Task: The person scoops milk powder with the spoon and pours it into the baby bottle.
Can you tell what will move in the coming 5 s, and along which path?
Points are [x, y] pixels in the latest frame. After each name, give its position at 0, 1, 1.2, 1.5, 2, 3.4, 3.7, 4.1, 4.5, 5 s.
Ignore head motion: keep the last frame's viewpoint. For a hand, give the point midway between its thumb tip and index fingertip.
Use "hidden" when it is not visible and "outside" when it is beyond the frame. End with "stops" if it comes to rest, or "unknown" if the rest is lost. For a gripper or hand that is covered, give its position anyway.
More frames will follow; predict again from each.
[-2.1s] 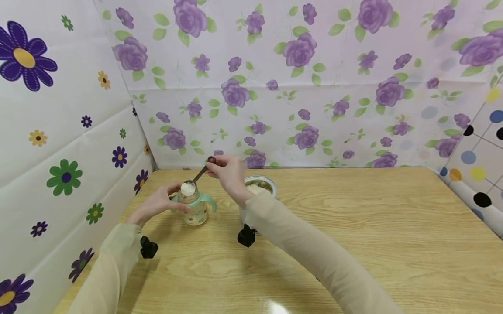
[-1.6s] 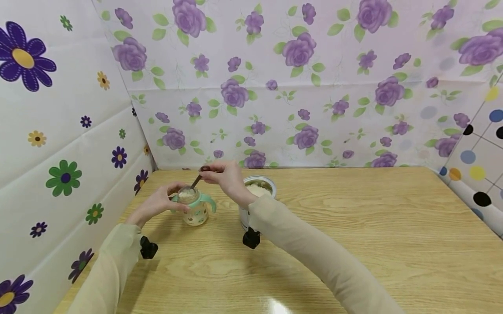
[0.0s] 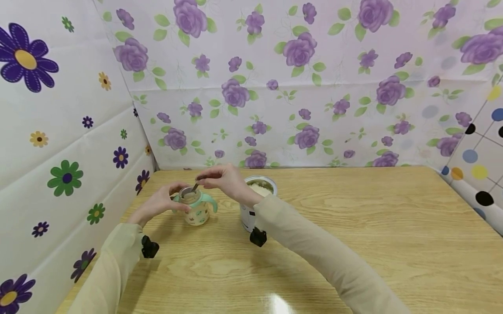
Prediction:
dark brown spoon: [196, 187] [198, 178] [201, 174] [207, 168] [224, 161] [255, 157] [260, 159] [267, 166] [270, 173] [272, 178]
left hand: [191, 196] [191, 195] [191, 194] [191, 197] [192, 198] [196, 182] [210, 180] [232, 182] [241, 187] [247, 190]
right hand: [197, 178] [204, 168] [209, 163] [217, 157] [236, 149] [267, 145] [272, 147] [278, 153] [279, 161] [277, 170]

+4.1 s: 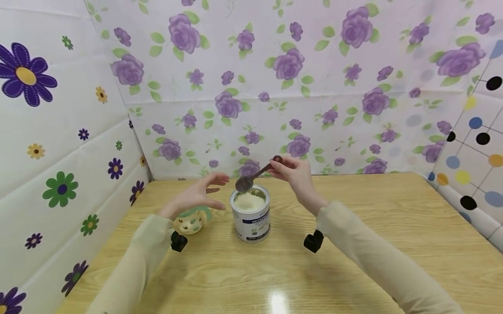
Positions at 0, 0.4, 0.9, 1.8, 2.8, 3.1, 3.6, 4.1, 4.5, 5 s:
dark brown spoon: [259, 174] [262, 180] [263, 185] [260, 186] [253, 194] [253, 194] [255, 196] [258, 195] [259, 195] [263, 189]
left hand: [225, 190] [234, 194] [240, 198] stops
right hand: [269, 161] [270, 168] [268, 177] [263, 182] [257, 184] [258, 185] [262, 184] [268, 182] [269, 184] [275, 179]

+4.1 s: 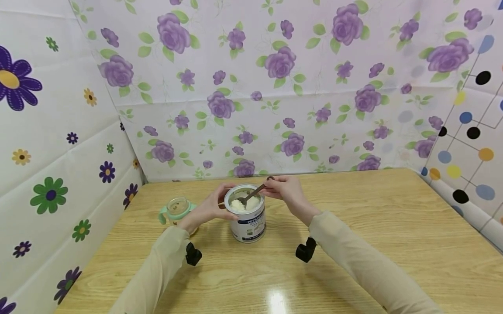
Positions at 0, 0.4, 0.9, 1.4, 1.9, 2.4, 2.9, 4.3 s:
dark brown spoon: [252, 194] [253, 195] [257, 189] [258, 188] stops
right hand: [262, 182] [263, 183] [269, 178] [270, 177] stops

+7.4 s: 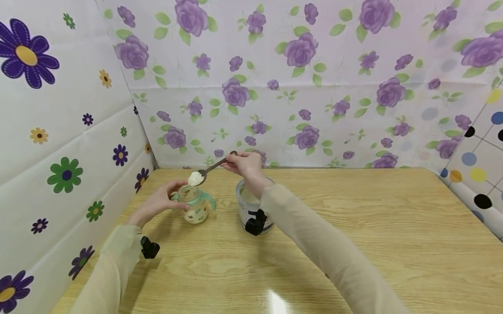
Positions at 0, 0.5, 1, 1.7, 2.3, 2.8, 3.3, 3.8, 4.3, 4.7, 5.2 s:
dark brown spoon: [212, 167] [207, 171] [203, 173] [198, 176] [197, 179] [197, 179] [195, 182] stops
right hand: [226, 155] [218, 159] [214, 161] [204, 164] [200, 170] [201, 170] [198, 173] [197, 180] stops

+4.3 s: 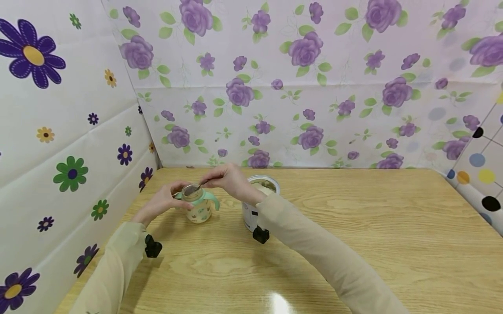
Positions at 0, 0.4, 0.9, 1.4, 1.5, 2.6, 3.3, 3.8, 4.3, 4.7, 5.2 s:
dark brown spoon: [198, 187] [198, 186] [199, 186] [199, 185] [200, 183] [215, 164] [242, 155] [259, 156] [268, 167] [272, 171] [272, 175]
left hand: [193, 194] [193, 194] [193, 194] [193, 195] [193, 195] [193, 193] [194, 185] [216, 176] [240, 184] [246, 189] [250, 190]
right hand: [202, 182] [202, 181] [202, 179] [202, 178] [203, 176] [224, 151] [251, 143] [268, 145] [274, 154] [274, 161] [272, 167]

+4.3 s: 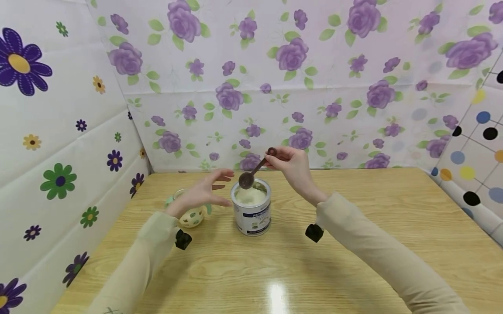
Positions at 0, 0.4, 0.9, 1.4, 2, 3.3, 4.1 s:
dark brown spoon: [257, 168] [261, 173] [261, 176] [260, 180] [256, 186] [260, 185] [264, 182]
left hand: [231, 186] [237, 191] [240, 192] stops
right hand: [263, 156] [264, 163] [262, 168] [258, 173] [255, 178] [268, 171] [273, 170]

